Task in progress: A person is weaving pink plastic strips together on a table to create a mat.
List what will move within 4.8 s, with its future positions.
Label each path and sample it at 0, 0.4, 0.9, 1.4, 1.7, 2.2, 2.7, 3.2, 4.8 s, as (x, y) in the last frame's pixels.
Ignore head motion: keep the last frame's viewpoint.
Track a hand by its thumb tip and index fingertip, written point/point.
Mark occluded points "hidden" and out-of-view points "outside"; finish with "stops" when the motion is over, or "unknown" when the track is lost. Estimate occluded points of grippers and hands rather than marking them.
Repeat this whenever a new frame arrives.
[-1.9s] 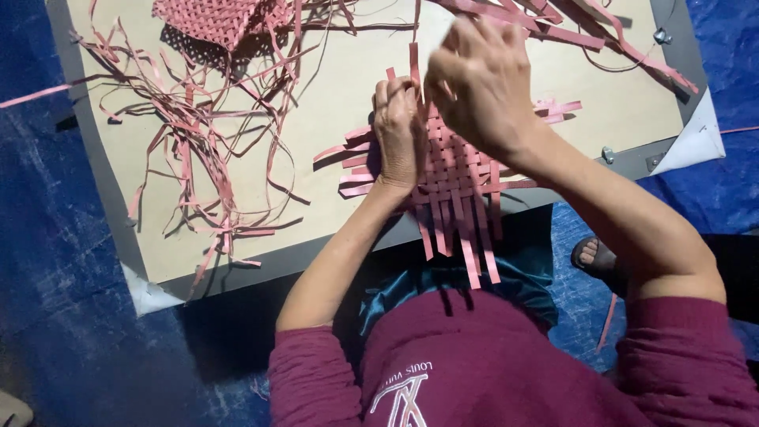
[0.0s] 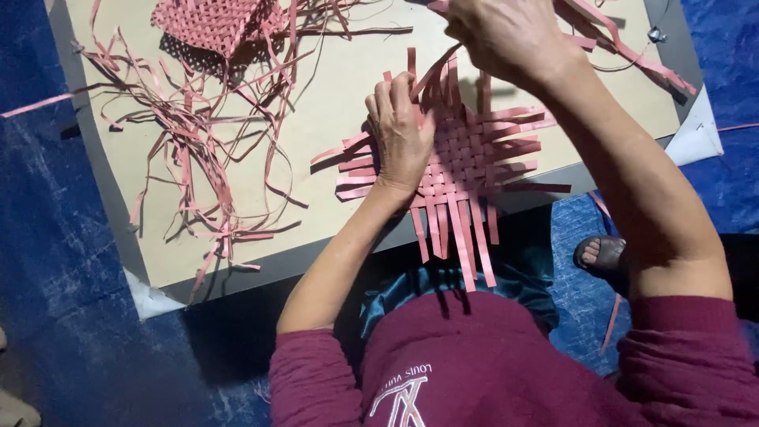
long pink plastic strip: hidden (428, 74) (432, 78) (437, 84) (444, 97) (439, 103) (447, 102) (452, 103) (451, 87)
left hand: (413, 124)/(414, 81) (414, 121)/(418, 73) (439, 103)/(420, 93) (436, 98)/(421, 87) (448, 110)/(419, 68) (447, 146)/(408, 94) (450, 147)/(410, 99) (448, 147)/(415, 112) (437, 99)/(432, 93)

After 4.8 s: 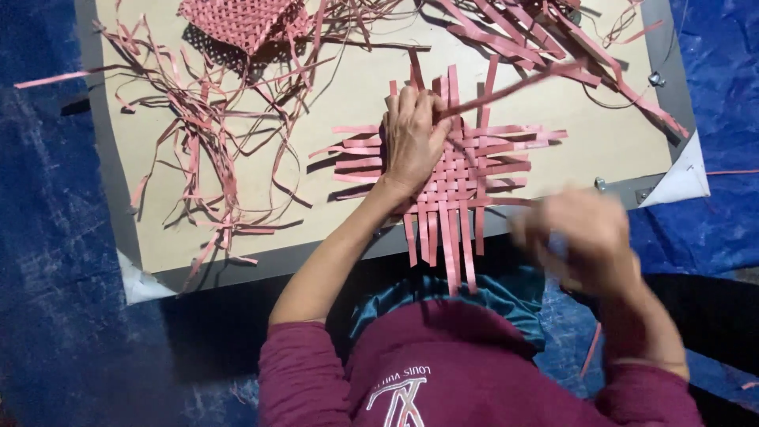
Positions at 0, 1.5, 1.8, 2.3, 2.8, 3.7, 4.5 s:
left hand: (443, 119)/(439, 113) (448, 145)/(428, 104) (452, 149)/(427, 109) (447, 143)/(426, 112) (459, 145)/(430, 105) (435, 129)/(456, 101) (450, 141)/(431, 102)
right hand: (524, 230)/(533, 256) (447, 132)/(455, 97) (441, 136)/(451, 108) (438, 121)/(452, 107) (552, 197)/(539, 176) (493, 128)/(499, 78) (472, 134)/(501, 72)

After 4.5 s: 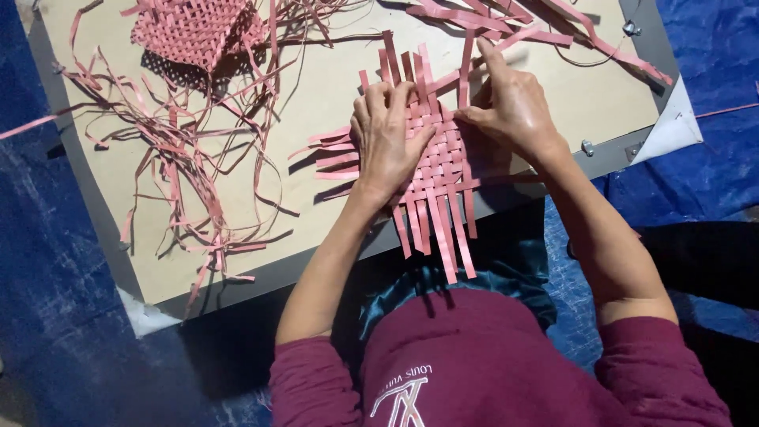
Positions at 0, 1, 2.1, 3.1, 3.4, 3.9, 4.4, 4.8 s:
pink woven mat: (423, 149) (426, 152) (430, 155) (437, 162) (438, 161) (439, 162) (437, 162) (430, 164)
long pink plastic strip: (436, 85) (443, 96) (436, 96) (444, 101) (446, 98) (447, 98) (444, 101) (434, 105)
left hand: (435, 124)/(409, 87) (439, 127)/(417, 95) (446, 129)/(469, 98) (467, 137)/(477, 120) (462, 128)/(468, 107) (473, 143)/(475, 130) (446, 130)/(447, 107) (436, 158)/(402, 112)
right hand: (456, 114)/(476, 46) (463, 112)/(479, 78) (453, 172)/(472, 144) (475, 184)/(487, 168) (474, 185)/(485, 167) (473, 186)/(486, 169) (478, 185)/(490, 165) (454, 159)/(449, 83)

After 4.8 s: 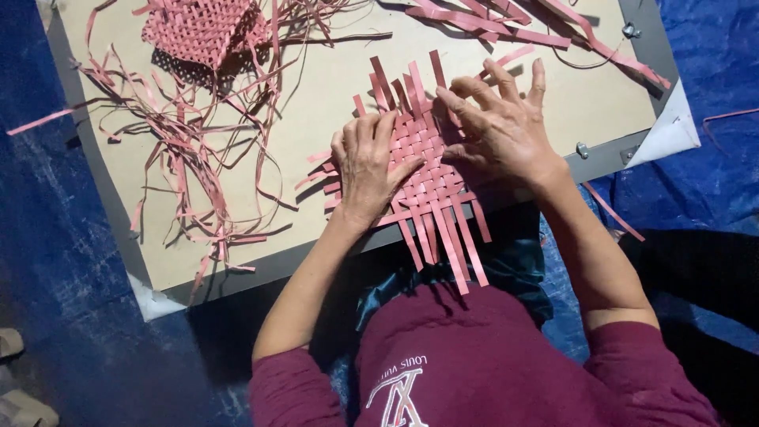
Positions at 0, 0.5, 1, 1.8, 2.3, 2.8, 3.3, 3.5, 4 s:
left hand: (427, 158)/(394, 113) (426, 152)/(403, 111) (423, 153)/(406, 114) (411, 157)/(428, 111) (413, 153)/(431, 113) stops
right hand: (444, 159)/(438, 85) (439, 155)/(432, 99) (436, 159)/(437, 106) (446, 163)/(440, 112) (500, 172)/(481, 148) (489, 161)/(469, 154) (493, 154)/(465, 151) (494, 155)/(463, 149) (492, 156)/(461, 146)

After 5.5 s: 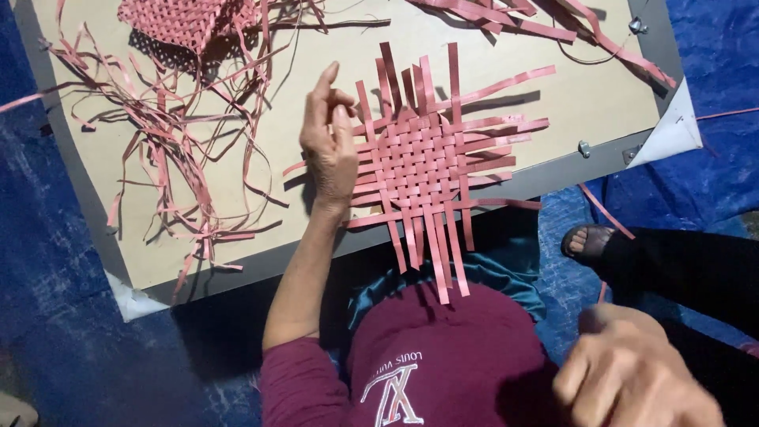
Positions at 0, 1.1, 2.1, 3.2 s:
long pink plastic strip: (434, 107) (436, 105) (435, 101) (439, 90)
left hand: (339, 112)/(333, 69) (427, 159)/(410, 103) (433, 157)/(411, 105) (439, 160)/(437, 116)
right hand: outside (459, 146)/(465, 88) (488, 122)/(510, 67) (477, 165)/(474, 163)

